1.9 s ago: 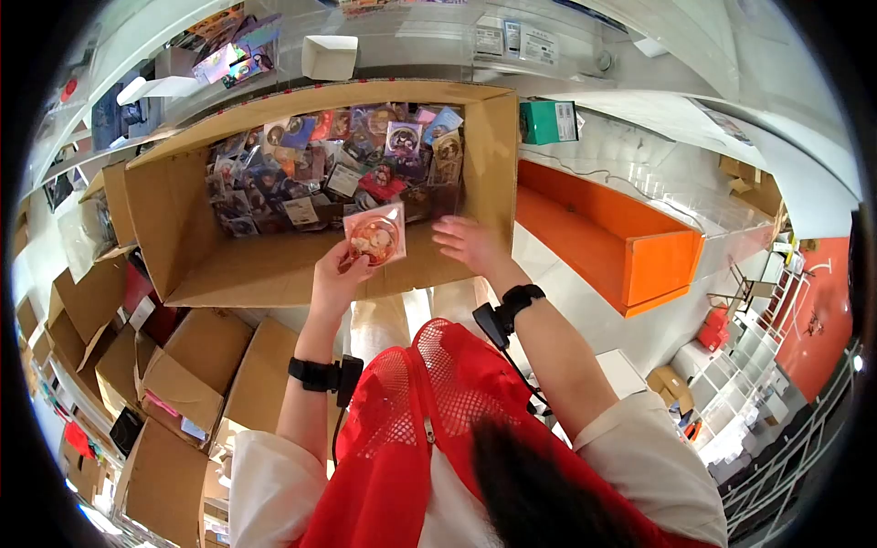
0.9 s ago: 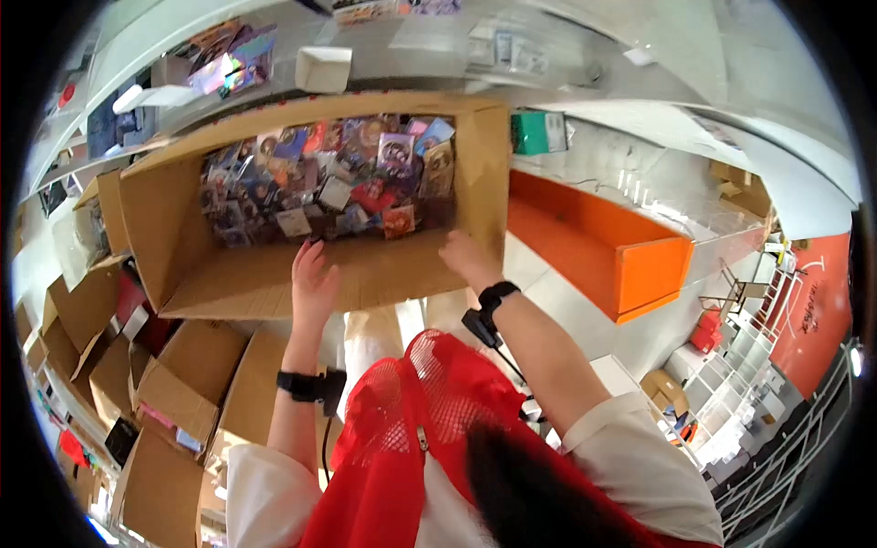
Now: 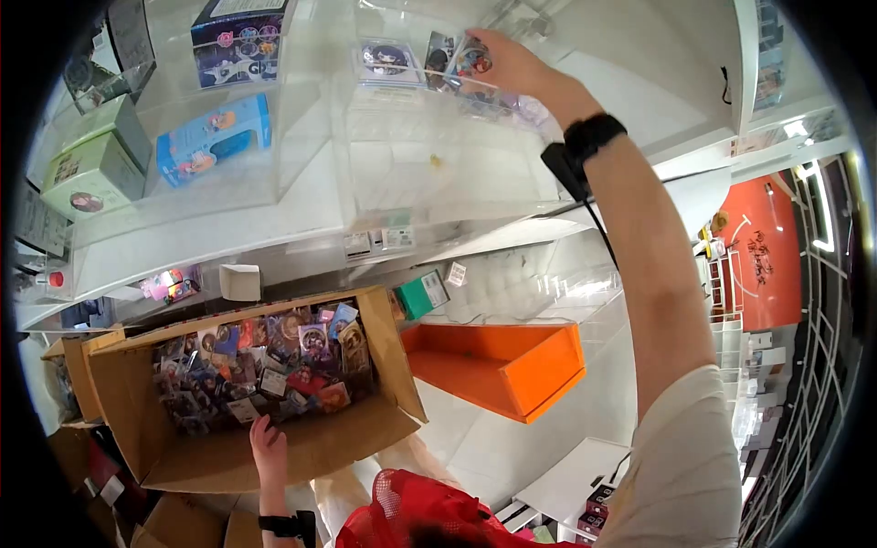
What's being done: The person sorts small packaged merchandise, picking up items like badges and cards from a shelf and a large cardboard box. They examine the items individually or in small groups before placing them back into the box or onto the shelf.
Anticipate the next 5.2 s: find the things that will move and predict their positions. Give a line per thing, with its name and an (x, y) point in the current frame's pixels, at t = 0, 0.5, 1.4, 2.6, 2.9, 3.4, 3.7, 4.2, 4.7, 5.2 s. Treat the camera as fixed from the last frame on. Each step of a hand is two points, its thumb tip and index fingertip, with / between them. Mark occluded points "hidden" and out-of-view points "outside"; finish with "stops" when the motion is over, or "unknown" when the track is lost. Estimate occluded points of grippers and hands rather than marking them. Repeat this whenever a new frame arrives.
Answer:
light blue badge packets: (474, 60) (459, 78) (467, 78) (474, 49) (512, 84) (303, 400) (297, 408) (312, 400) (303, 412) (307, 411)
black-haired character badge packet: (438, 58) hidden hidden hidden hidden hidden (273, 422) (221, 424) hidden hidden
left hand: (281, 437)/(268, 418) (278, 441)/(265, 422) (283, 447)/(272, 429) (285, 430)/(275, 411) (280, 428)/(273, 410) (270, 415)/(284, 405) (255, 427)/(259, 420) (204, 435)/(209, 430) (273, 423)/(281, 412) (286, 427)/(284, 425)
right hand: (465, 78)/(473, 35) (457, 90)/(464, 45) (452, 51)/(460, 57) (484, 31)/(494, 29) (549, 58)/(557, 61) (300, 396)/(306, 371) (293, 402)/(298, 390) (313, 392)/(315, 384) (309, 410)/(305, 400) (312, 408)/(309, 402)

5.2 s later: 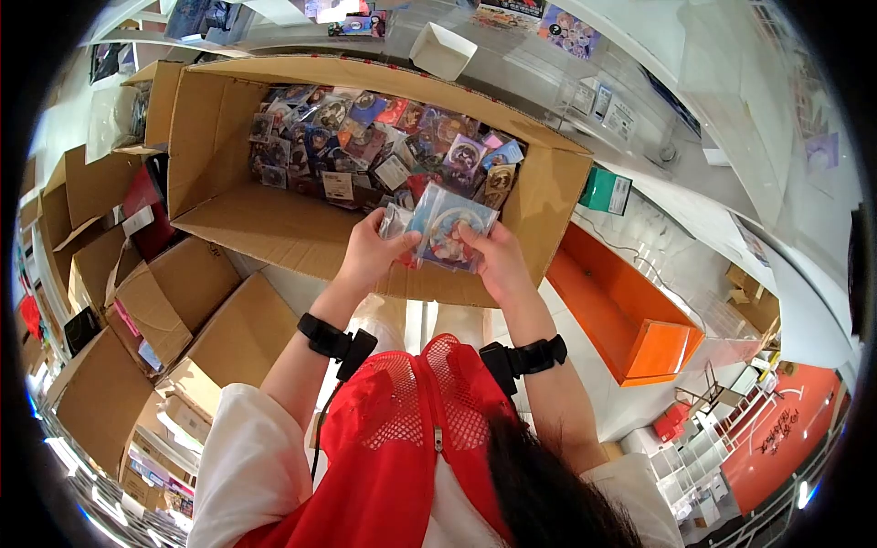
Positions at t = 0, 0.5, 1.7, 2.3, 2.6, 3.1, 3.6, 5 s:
light blue badge packets: (454, 227) (458, 225) (479, 232) (419, 214) (360, 180) hidden hidden hidden
small clear badge packet: (397, 226) (364, 160) hidden hidden hidden hidden hidden hidden
purple badge packet: (821, 151) (821, 151) (821, 151) (821, 151) (821, 151) (821, 151) (812, 107) (537, 209)
left hand: (412, 230)/(409, 227) (356, 175)/(355, 170) (339, 189)/(343, 183) (417, 225)/(419, 214) (354, 208)/(342, 196) (380, 222)/(369, 203) (392, 222)/(387, 203) (408, 179)/(466, 166)
right hand: (464, 228)/(460, 218) (473, 225)/(473, 214) (484, 232)/(484, 219) (467, 234)/(468, 224) (563, 195)/(562, 186) unknown

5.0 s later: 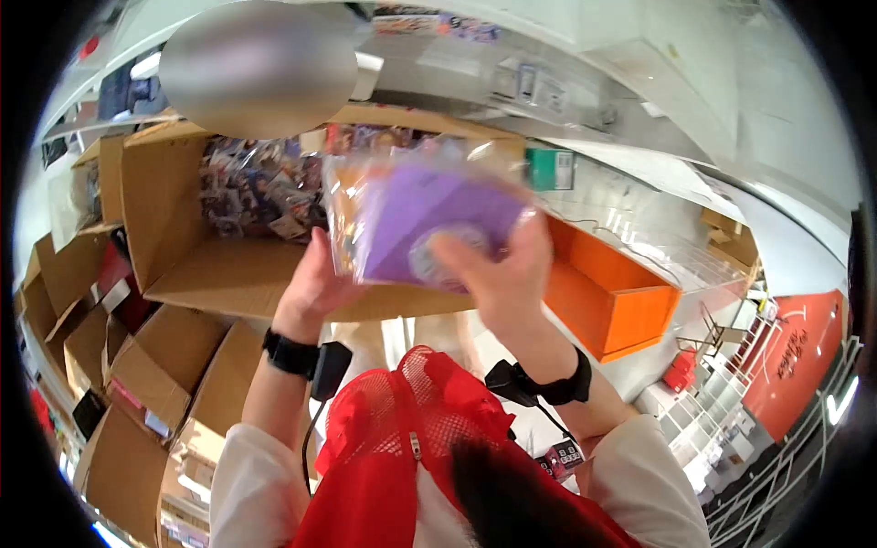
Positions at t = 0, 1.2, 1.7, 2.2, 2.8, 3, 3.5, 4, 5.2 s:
purple badge packet: (436, 226) (317, 147) stops
lilac badge packet: hidden (317, 226) (378, 228) (391, 226) (343, 169) stops
red-orange badge packet: hidden hidden (339, 220) (335, 232) (286, 231) (225, 248) (89, 333) (69, 371) (82, 366)
left hand: (312, 226)/(373, 193) (286, 266)/(285, 246) (317, 259)/(329, 251) (326, 262)/(330, 249) (262, 272)/(267, 255) (193, 314)/(195, 290) (97, 489)/(82, 463) unknown
right hand: (440, 232)/(479, 171) (381, 242)/(377, 235) (379, 245)/(379, 235) (394, 247)/(392, 237) (428, 242)/(440, 226) (536, 240)/(525, 201) unknown

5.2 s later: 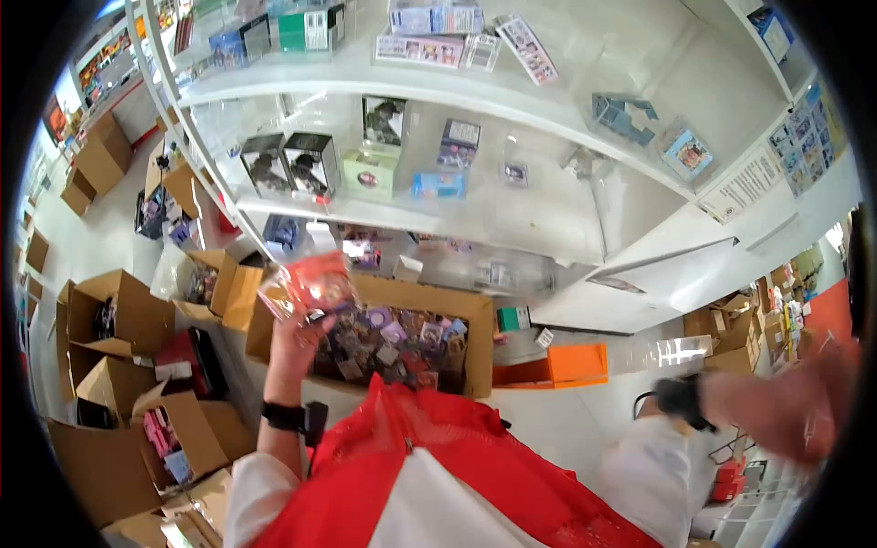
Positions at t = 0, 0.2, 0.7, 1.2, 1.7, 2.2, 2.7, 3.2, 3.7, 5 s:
red-orange badge packet: (319, 284) (376, 308) (444, 349) (440, 348) (436, 327) stops
mustard badge packet: hidden hidden (370, 332) (398, 339) (420, 347) (449, 359) (454, 360) (452, 328) stops
pink badge packet: hidden hidden hidden hidden (396, 358) (384, 352) (385, 352) (399, 369) (399, 340) (399, 340)
lavender character badge packet: (515, 173) (515, 173) (515, 173) (515, 173) (515, 173) (515, 173) (515, 173) (515, 173) (515, 173) (540, 155)
left hand: (301, 307)/(304, 286) (362, 311)/(359, 288) (376, 321)/(383, 317) (402, 327)/(400, 327) (424, 332)/(422, 331) (396, 325)/(401, 327) (398, 332)/(397, 331) (406, 343)/(404, 345) (397, 337)/(381, 333) (379, 321)/(378, 319)
right hand: (727, 274)/(736, 217) (455, 289)/(450, 265) (453, 338)/(451, 337) (450, 338)/(447, 343) (437, 334)/(431, 335) (457, 353)/(456, 353) (459, 372)/(459, 367) (428, 343)/(422, 341) (445, 336)/(442, 336) (547, 153)/(545, 152)

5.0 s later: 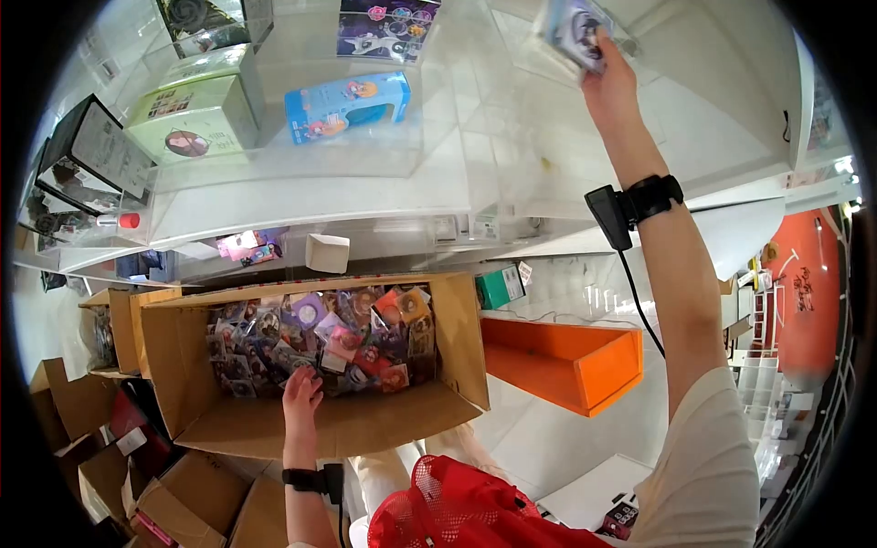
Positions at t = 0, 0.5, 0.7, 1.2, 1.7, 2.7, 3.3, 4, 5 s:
lavender character badge packet: (578, 33) (390, 361) (388, 391) (424, 354) (438, 365) (428, 367) (414, 374) (420, 359) (392, 388)
blue-backed badge packet: hidden hidden hidden (363, 383) (311, 380) hidden hidden hidden hidden
white badge packet: hidden hidden hidden hidden (329, 407) (303, 369) (284, 333) stops
lavender barcode badge packet: hidden hidden hidden hidden hidden (406, 388) (378, 390) (354, 386) hidden
left hand: (305, 380)/(303, 368) (335, 387)/(375, 357) (392, 412)/(392, 384) (364, 396)/(363, 383) (313, 397)/(317, 393) (300, 377)/(308, 373) (299, 367)/(276, 346) (350, 396)/(347, 386) (381, 402)/(378, 394)
right hand: (604, 32)/(590, 29) (407, 363)/(396, 326) (401, 398)/(399, 366) (430, 361)/(420, 357) (444, 362)/(428, 370) (431, 366)/(421, 373) (412, 378)/(407, 381) (420, 363)/(414, 365) (409, 393)/(404, 387)

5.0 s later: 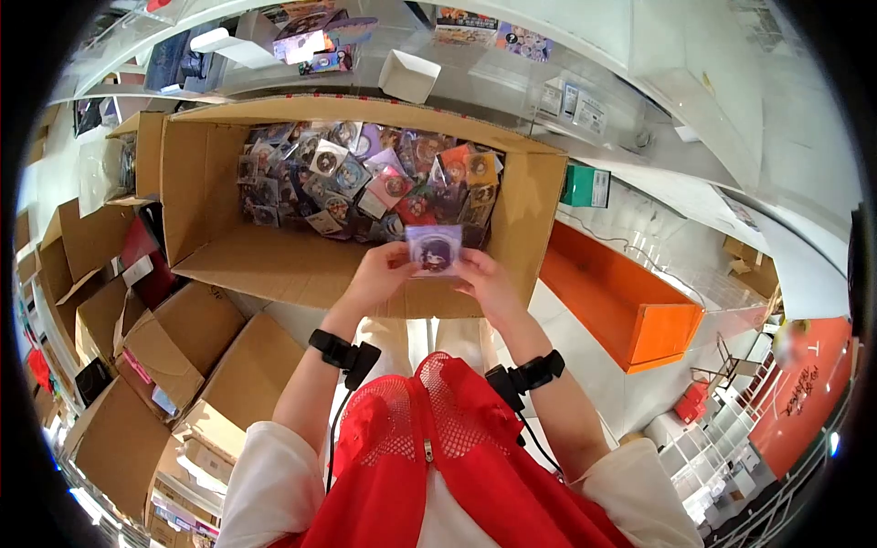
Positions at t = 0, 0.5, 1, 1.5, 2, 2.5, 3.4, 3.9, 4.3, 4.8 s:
bunch of dark blue foil packs: hidden hidden (632, 84) (613, 67) (601, 51) (604, 52) (627, 61) (641, 52) (633, 104) (526, 217)
left hand: (419, 264)/(418, 253) (366, 248)/(355, 232) (366, 226)/(371, 215) (475, 213)/(478, 198) (458, 223)/(462, 208) (458, 225)/(459, 210) (455, 229)/(455, 211) (465, 219)/(466, 204) (515, 218)/(515, 201) (506, 255)/(492, 215)
right hand: (458, 263)/(452, 255) (467, 263)/(460, 254) (594, 136)/(604, 132) (615, 81)/(632, 51) (601, 65)/(613, 37) (617, 65)/(614, 42) (624, 63)/(648, 52) (658, 64)/(674, 60) (651, 107)/(652, 102) (540, 222)/(544, 203)

